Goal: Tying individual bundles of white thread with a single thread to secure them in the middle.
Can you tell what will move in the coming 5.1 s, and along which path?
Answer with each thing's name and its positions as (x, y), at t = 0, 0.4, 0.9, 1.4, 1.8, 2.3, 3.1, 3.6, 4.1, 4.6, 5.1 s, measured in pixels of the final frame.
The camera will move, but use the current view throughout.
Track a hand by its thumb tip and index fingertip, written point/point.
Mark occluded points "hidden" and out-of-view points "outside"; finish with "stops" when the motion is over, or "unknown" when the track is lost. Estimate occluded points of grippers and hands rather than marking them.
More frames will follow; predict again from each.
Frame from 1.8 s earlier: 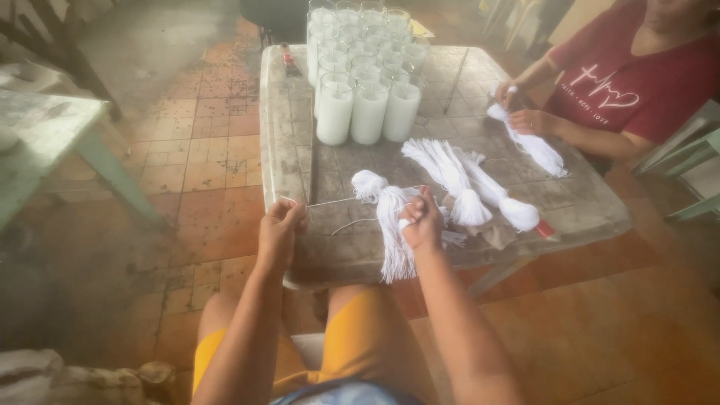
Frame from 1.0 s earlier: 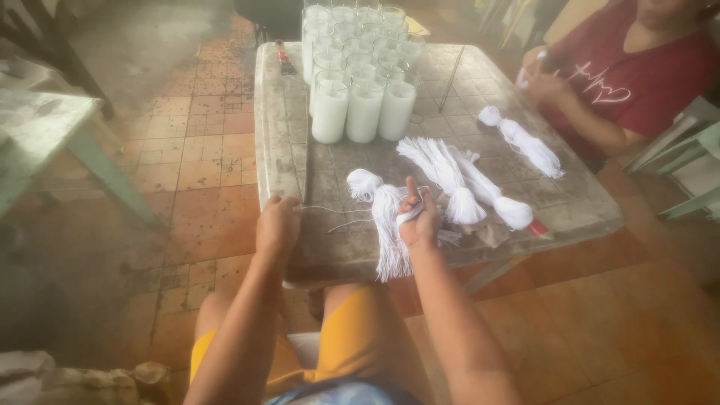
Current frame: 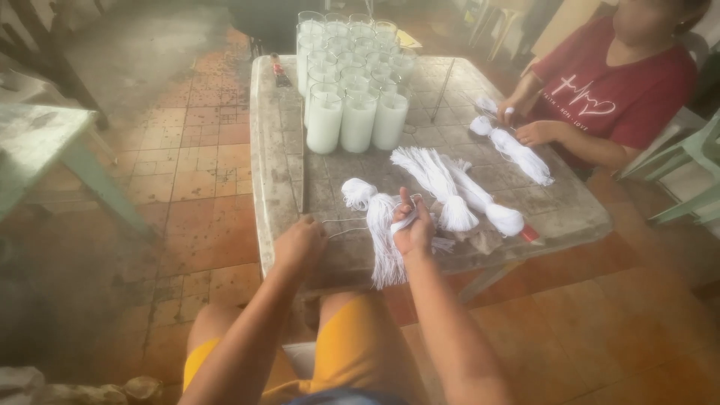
small looped bundle of white thread: (403, 223) (404, 224) (397, 226) (396, 228) (388, 220) (376, 248) (343, 286) (368, 255) (379, 257) (365, 268) (366, 270)
single white thread: (351, 220) (356, 220) (332, 211) (327, 225) (323, 241) (305, 251) (294, 253) (338, 245) (341, 254) (357, 253) hidden
left hand: (322, 238)/(322, 240) (324, 236)/(323, 236) (262, 229)/(264, 230) (262, 252)/(264, 250) (282, 215)/(294, 212) (340, 253)/(351, 253) (342, 278)/(348, 285) (329, 248)/(327, 252) (338, 255)/(336, 262) (347, 256)/(348, 258) (353, 271)/(359, 275)
right hand: (419, 196)/(417, 201) (419, 194)/(417, 197) (408, 194)/(408, 198) (402, 193)/(407, 198) (357, 226)/(359, 226) (338, 250)/(343, 257) (335, 268)/(335, 274) (342, 252)/(338, 261) (344, 250)/(350, 252) (373, 241)/(371, 253) (326, 297)/(344, 237)

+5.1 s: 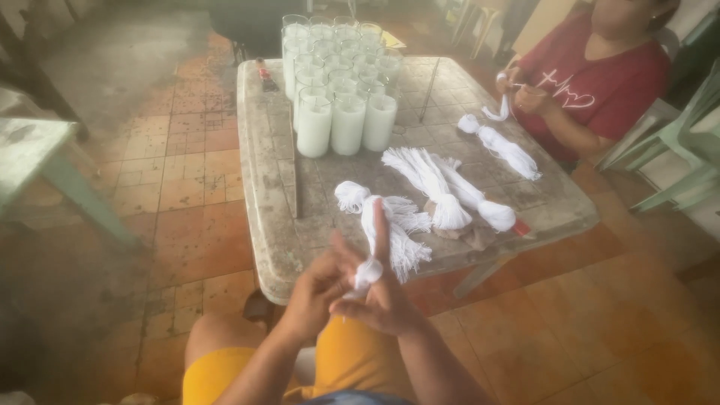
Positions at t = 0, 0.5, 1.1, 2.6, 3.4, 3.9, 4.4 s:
small looped bundle of white thread: (367, 275) (453, 253) (392, 211) (373, 215) (378, 219) (385, 225) (386, 225)
single white thread: hidden hidden hidden (294, 251) (330, 205) (315, 211) (313, 216)
left hand: (352, 276)/(359, 280) (354, 290)/(358, 296) (330, 208)/(333, 203) (352, 204)/(351, 205) (303, 211)/(299, 216) (272, 223)/(270, 223) (261, 224)/(261, 224)
right hand: (328, 304)/(343, 243) (527, 201)/(533, 180) (368, 205)/(371, 203) (347, 216)/(347, 217) (378, 195)/(378, 199) (391, 190)/(393, 194) (395, 189)/(397, 194)

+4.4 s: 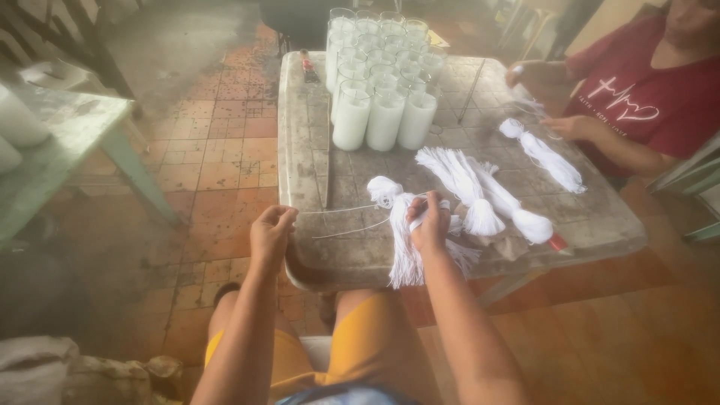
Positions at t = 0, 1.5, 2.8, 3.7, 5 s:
small looped bundle of white thread: (415, 225) (419, 225) (406, 243) (369, 264) (384, 255)
single white thread: (343, 209) (339, 207) (299, 241) (365, 236) (378, 234)
left hand: (294, 211)/(294, 212) (275, 217)/(275, 221) (361, 236)/(364, 235) (357, 238)/(360, 242) (363, 237)/(361, 237)
right hand: (428, 190)/(429, 195) (419, 195)/(430, 189) (368, 235)/(378, 210) (356, 238)/(349, 229) (394, 225)/(390, 238)

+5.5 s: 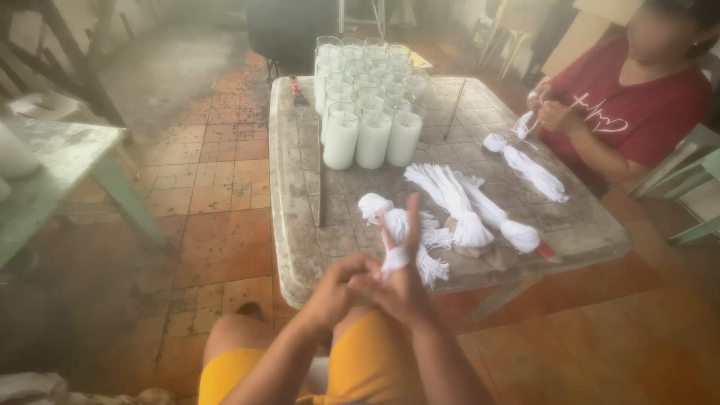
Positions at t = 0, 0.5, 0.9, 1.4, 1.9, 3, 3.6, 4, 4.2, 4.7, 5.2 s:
small looped bundle of white thread: (394, 261) (533, 228) (414, 210) (421, 210) (432, 219) (418, 245) (415, 247) (415, 249) (414, 248) (423, 243) (372, 262)
single white thread: hidden hidden hidden hidden (168, 230) (350, 223) (359, 230) (359, 232) (363, 233) (339, 232) (324, 282)
left hand: (386, 275)/(390, 282) (365, 248)/(368, 243) (367, 223)/(374, 219) (366, 216)/(368, 215) (211, 205)/(213, 209) (309, 227)/(309, 230) (325, 247)/(326, 244) (323, 232)/(323, 233) (321, 232)/(320, 233) (273, 243)/(275, 248) (307, 248)/(316, 229)
right hand: (347, 282)/(417, 199) (500, 195)/(532, 194) (383, 213)/(401, 208) (395, 212)/(407, 199) (408, 216)/(430, 192) (428, 209)/(426, 213) (432, 210)/(431, 215) (431, 211)/(429, 216) (433, 211)/(431, 215) (416, 220)/(418, 222) (338, 270)/(344, 266)

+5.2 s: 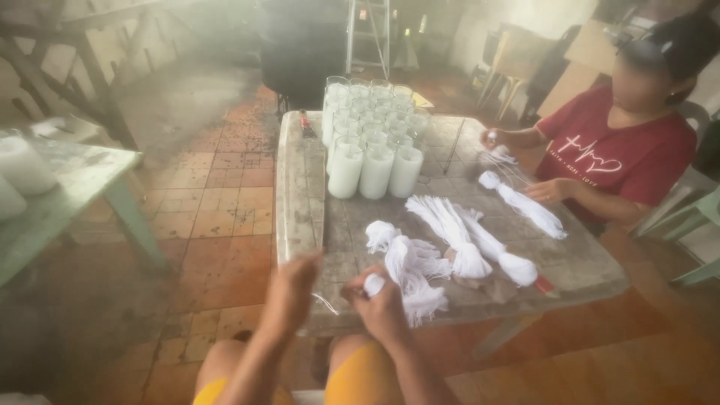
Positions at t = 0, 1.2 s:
small looped bundle of white thread: (375, 285) (353, 334)
single white thread: (327, 303) (324, 330)
left hand: (313, 268)/(322, 250) (351, 278)/(348, 282)
right hand: (341, 291)/(347, 288) (357, 278)/(354, 283)

